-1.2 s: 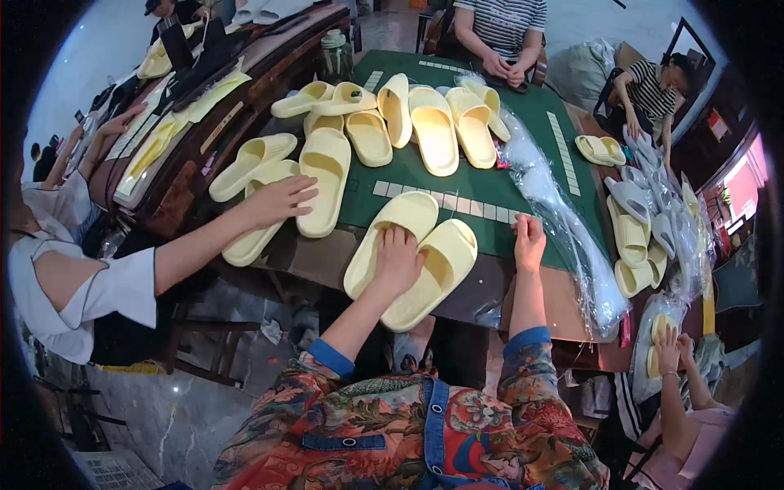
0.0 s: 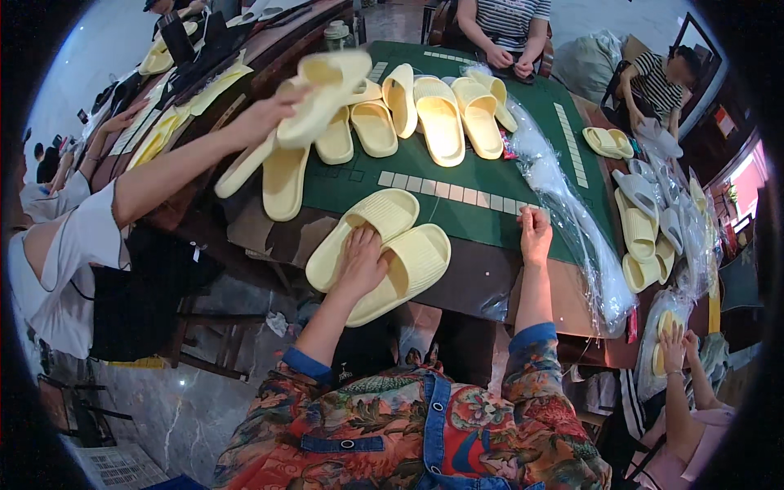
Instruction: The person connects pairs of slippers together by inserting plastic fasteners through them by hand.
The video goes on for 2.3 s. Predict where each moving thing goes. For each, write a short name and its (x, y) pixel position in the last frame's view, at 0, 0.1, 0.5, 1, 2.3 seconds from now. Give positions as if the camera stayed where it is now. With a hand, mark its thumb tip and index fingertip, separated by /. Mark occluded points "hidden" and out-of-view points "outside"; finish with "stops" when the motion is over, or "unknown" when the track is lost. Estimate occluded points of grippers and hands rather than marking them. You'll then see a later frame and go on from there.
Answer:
pair of pale yellow slippers: (379, 256) (379, 256) (379, 256) (381, 253) (286, 168)
left hand: (384, 257)/(378, 236) (385, 256)/(381, 233) (387, 253)/(381, 230) (377, 254)/(379, 234) (280, 158)/(261, 150)

